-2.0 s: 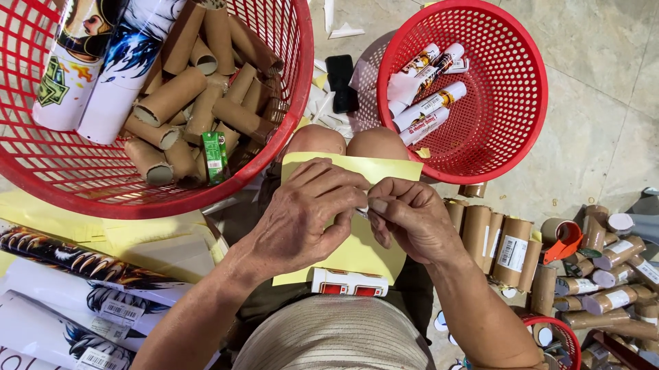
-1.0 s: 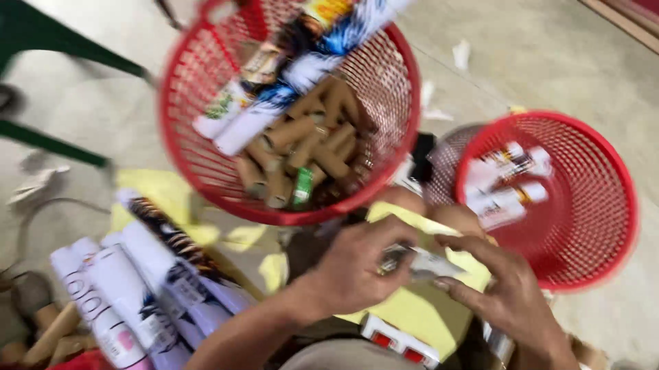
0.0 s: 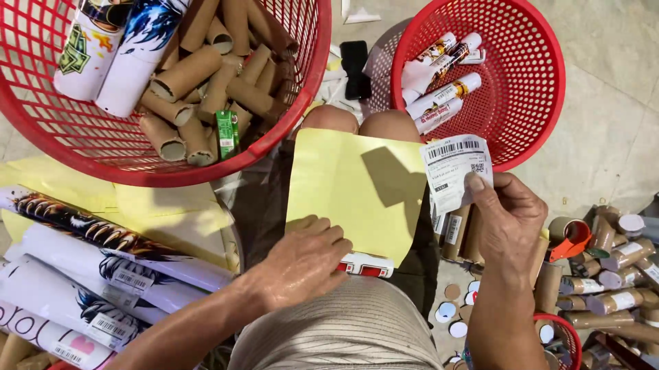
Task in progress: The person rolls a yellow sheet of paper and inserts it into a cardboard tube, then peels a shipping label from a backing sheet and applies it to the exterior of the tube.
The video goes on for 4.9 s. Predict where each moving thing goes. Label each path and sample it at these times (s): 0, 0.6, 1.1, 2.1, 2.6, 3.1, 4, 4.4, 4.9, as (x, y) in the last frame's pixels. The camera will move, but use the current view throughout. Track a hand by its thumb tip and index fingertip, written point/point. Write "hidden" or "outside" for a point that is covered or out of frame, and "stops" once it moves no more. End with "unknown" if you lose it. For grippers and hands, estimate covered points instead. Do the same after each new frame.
white shipping label: (456, 172) (447, 169) (454, 180) (331, 147) (332, 145) (327, 147) (331, 144) (329, 145) (319, 152)
brown cardboard tube: (186, 74) (181, 69) (195, 74) (324, 119) (328, 119) (336, 125) (332, 127) (328, 130) (330, 136)
rolled red and white sticker: (364, 266) (348, 261) stops
left hand: (344, 281)/(339, 251) (189, 92)/(174, 75) (187, 87)/(175, 79) (267, 141)/(299, 126) (314, 149)/(309, 120) (328, 163)/(305, 122) (315, 157)/(314, 136) (305, 156)/(306, 144) (304, 130)/(326, 131)
right hand: (476, 182)/(474, 177) (466, 176)/(466, 175) (477, 184)/(477, 177) (343, 140)/(347, 141) (343, 138)/(348, 140) (346, 133)/(379, 98) (359, 124)/(382, 81) (332, 152)/(381, 73) (346, 144)/(378, 82)

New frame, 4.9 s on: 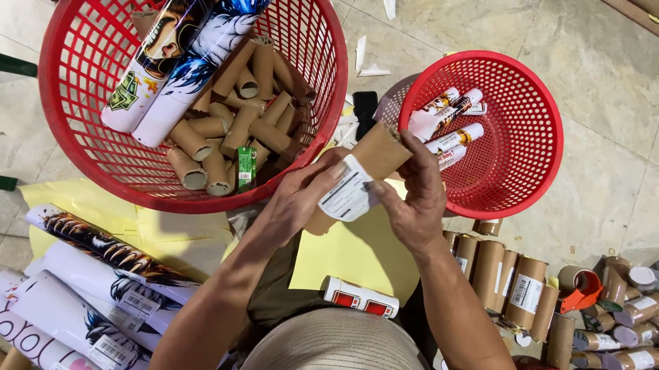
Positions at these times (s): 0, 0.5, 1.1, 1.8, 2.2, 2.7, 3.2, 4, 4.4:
white shipping label: (347, 191) (357, 184) (365, 181) (232, 142) (242, 138) (289, 206) (357, 292) stops
yellow paper sheet: (355, 244) (355, 244) (355, 244) (355, 244) (355, 244) (372, 236) (478, 159) (403, 175) (400, 174)
brown cardboard tube: (357, 178) (368, 177) (383, 163) (241, 128) (247, 135) (304, 201) (359, 293) stops
rolled red and white sticker: (361, 299) (361, 299) (361, 299) (361, 299) (361, 297) (424, 240) (564, 192) (470, 206) (392, 213)
left hand: (335, 171)/(352, 173) (336, 151)/(359, 161) (384, 210)/(365, 160) (246, 162)/(219, 134) (243, 156)/(229, 131) (291, 234)/(283, 184) (350, 285)/(349, 221) (381, 218)/(389, 221) (365, 220)/(387, 212)
right hand: (372, 186)/(403, 135) (364, 197)/(419, 117) (380, 182)/(396, 136) (423, 225)/(450, 193) (362, 316)/(355, 277) (420, 246)/(427, 230) (574, 187)/(566, 172) (467, 213)/(487, 195) (399, 230)/(393, 196)

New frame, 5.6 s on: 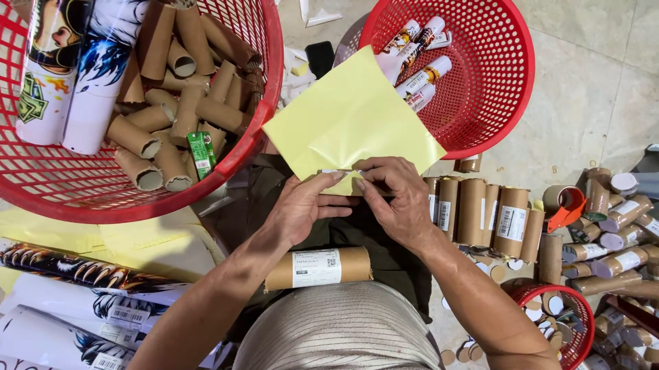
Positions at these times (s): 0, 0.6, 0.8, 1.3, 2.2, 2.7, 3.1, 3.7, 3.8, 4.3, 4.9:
yellow paper sheet: (355, 125) (362, 121) (357, 123) (352, 138) (334, 141) (333, 143) (328, 149) (326, 123) (324, 110) (313, 102) (308, 82)
left hand: (336, 172)/(347, 172) (342, 171)/(346, 167) (338, 170)/(345, 165) (341, 173)/(345, 164) (292, 155)/(303, 129) (324, 174)/(333, 156) (327, 168)/(332, 151) (347, 140)/(350, 121) (349, 135)/(353, 119) (344, 116)/(349, 98) (333, 109)/(346, 99)
right hand: (360, 183)/(366, 181) (352, 194)/(356, 175) (352, 197)/(356, 174) (351, 190)/(354, 170) (350, 197)/(351, 165) (345, 203)/(349, 170) (345, 201)/(349, 168) (355, 167)/(363, 135) (359, 153)/(368, 118) (358, 142)/(379, 96) (356, 136)/(359, 103)

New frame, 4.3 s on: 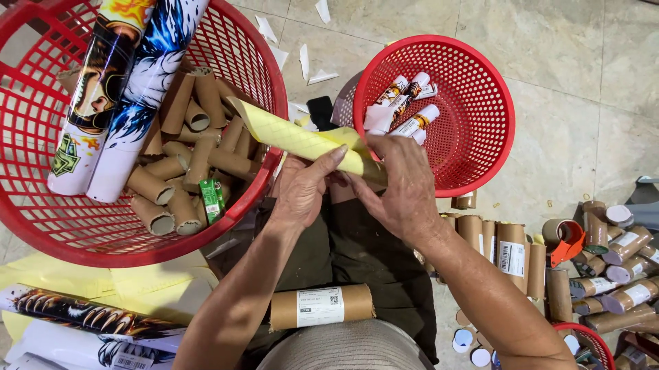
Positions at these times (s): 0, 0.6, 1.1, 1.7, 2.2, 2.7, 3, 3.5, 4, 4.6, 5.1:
white shipping label: (320, 305) (320, 305) (320, 305) (320, 305) (320, 305) (320, 305) (320, 305) (320, 305) (320, 305) (320, 305) (315, 291)
yellow paper sheet: (309, 144) (303, 128) (282, 130) (274, 131) (258, 130) (266, 126) (264, 133) (271, 131) (282, 129) (265, 120) (23, 150)
brown cardboard tube: (321, 306) (321, 306) (321, 306) (321, 306) (321, 306) (321, 306) (321, 306) (321, 306) (321, 306) (321, 306) (313, 290)
left hand: (337, 153)/(342, 138) (327, 148)/(338, 139) (320, 142)/(325, 144) (225, 89)/(256, 110) (220, 81)/(241, 90) (238, 89)/(262, 102) (239, 93)/(264, 107) (253, 100)/(278, 115) (270, 107)/(297, 119) (253, 104)/(288, 114) (50, 157)/(112, 142)
right hand: (351, 175)/(366, 135) (348, 170)/(349, 142) (346, 190)/(344, 165) (369, 185)/(337, 152) (333, 156)/(299, 134) (308, 182)/(305, 150) (322, 198)/(317, 175) (314, 190)/(316, 180) (328, 186)/(329, 172) (328, 201)/(333, 190) (320, 310)/(314, 274)

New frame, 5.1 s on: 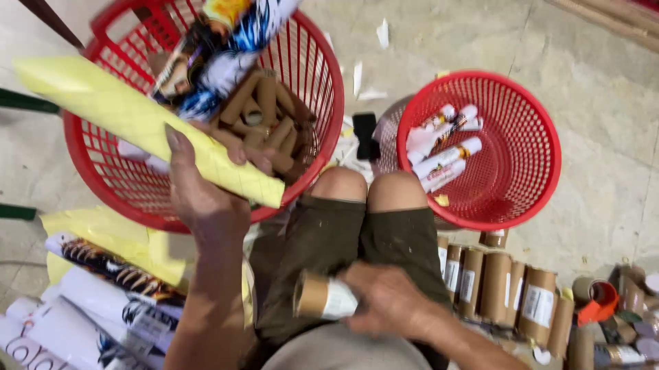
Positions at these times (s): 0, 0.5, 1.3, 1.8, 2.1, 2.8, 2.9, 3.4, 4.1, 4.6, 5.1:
yellow paper sheet: (154, 128) (327, 120) (438, 217) (442, 231) (456, 221) (438, 207) (451, 216) (441, 216) (441, 214) (431, 215) (418, 210)
brown cardboard tube: (338, 299) (406, 222) (417, 235) (424, 237) (432, 215) (434, 209) (442, 213) (429, 211) (434, 213) (431, 215) (418, 212)
small yellow paper scrap: hidden hidden hidden hidden hidden hidden hidden (485, 219) (432, 72) stops
left hand: (172, 137)/(215, 133) (393, 166)/(411, 160) (452, 247)/(466, 176) (439, 248)/(450, 207) (442, 234)/(457, 209) (447, 232)/(460, 213) (451, 229)/(464, 214) (443, 219)/(448, 210) (436, 210)/(441, 189) (417, 208)/(433, 195) (426, 231)/(420, 208)
right hand: (346, 318)/(344, 283) (394, 236)/(423, 202) (403, 239)/(429, 211) (406, 243)/(439, 211) (465, 248)/(533, 187) (453, 227)/(454, 223) (458, 218)/(461, 216) (528, 196)/(513, 200) (448, 225)/(453, 228) (429, 240)/(442, 217) (428, 241)/(452, 206)

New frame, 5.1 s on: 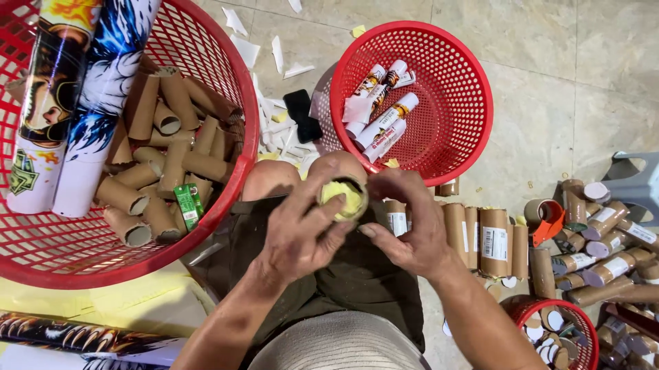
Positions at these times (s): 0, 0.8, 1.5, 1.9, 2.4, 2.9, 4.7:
white shipping label: hidden (314, 178) (456, 236) (414, 226) stops
brown cardboard tube: (343, 198) (312, 178) (457, 234) (414, 223) stops
short white sticker roll: (406, 79) (406, 79) (406, 79) (406, 79) (406, 79) (406, 79) (416, 57)
left hand: (353, 219)/(341, 196) (259, 181)/(254, 159) (339, 193)/(330, 160) (287, 201)/(275, 173) (152, 192)/(142, 186) (174, 171)/(187, 142) unknown
right hand: (358, 228)/(372, 187) (363, 200)/(388, 156) (456, 269)/(478, 255) (410, 249)/(431, 236) (415, 236)/(430, 225) (423, 221)/(434, 211) (417, 78)/(428, 79)

